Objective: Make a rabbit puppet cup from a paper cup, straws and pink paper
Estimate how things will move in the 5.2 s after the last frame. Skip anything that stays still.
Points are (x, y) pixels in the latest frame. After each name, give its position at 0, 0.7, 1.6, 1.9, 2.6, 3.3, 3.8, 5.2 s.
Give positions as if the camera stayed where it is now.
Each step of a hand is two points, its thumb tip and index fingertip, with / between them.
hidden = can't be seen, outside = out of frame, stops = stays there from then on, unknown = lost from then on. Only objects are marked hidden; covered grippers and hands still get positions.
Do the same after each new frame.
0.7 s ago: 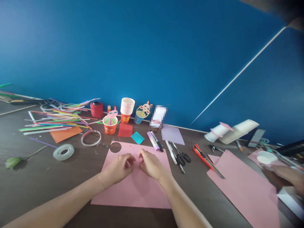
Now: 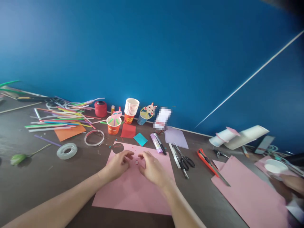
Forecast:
tiny pink paper cutout: (137, 162) (134, 155) (136, 158) (136, 158) (134, 159) stops
left hand: (126, 164)/(133, 156) (126, 165)/(134, 154) (132, 161)/(134, 160) (134, 160)/(134, 162) (134, 159)/(132, 163) (132, 160)/(132, 164) (131, 160)/(132, 164) (131, 161)/(130, 166)
right hand: (140, 164)/(138, 158) (140, 164)/(135, 155) (139, 158)/(138, 150) (138, 157)/(139, 150) (136, 159)/(137, 151) (136, 161)/(133, 162) (136, 161)/(133, 164) (136, 163)/(133, 165)

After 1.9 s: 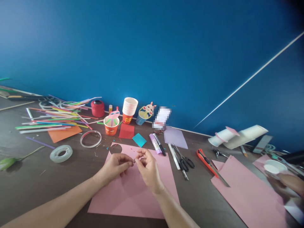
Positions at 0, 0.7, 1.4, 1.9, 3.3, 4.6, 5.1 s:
right hand: (137, 159)/(137, 152) (134, 161)/(135, 153) (135, 164)/(131, 165) stops

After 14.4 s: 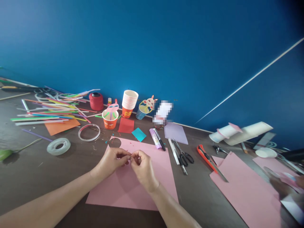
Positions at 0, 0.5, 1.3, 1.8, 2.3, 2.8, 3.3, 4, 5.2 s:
left hand: (130, 156)/(132, 158) (128, 158)/(131, 159) (128, 158)/(131, 159) (129, 158)/(131, 159) (129, 158)/(131, 159) (129, 158)/(131, 159) (129, 157)/(131, 159) (128, 158)/(131, 160) (126, 159)/(128, 163)

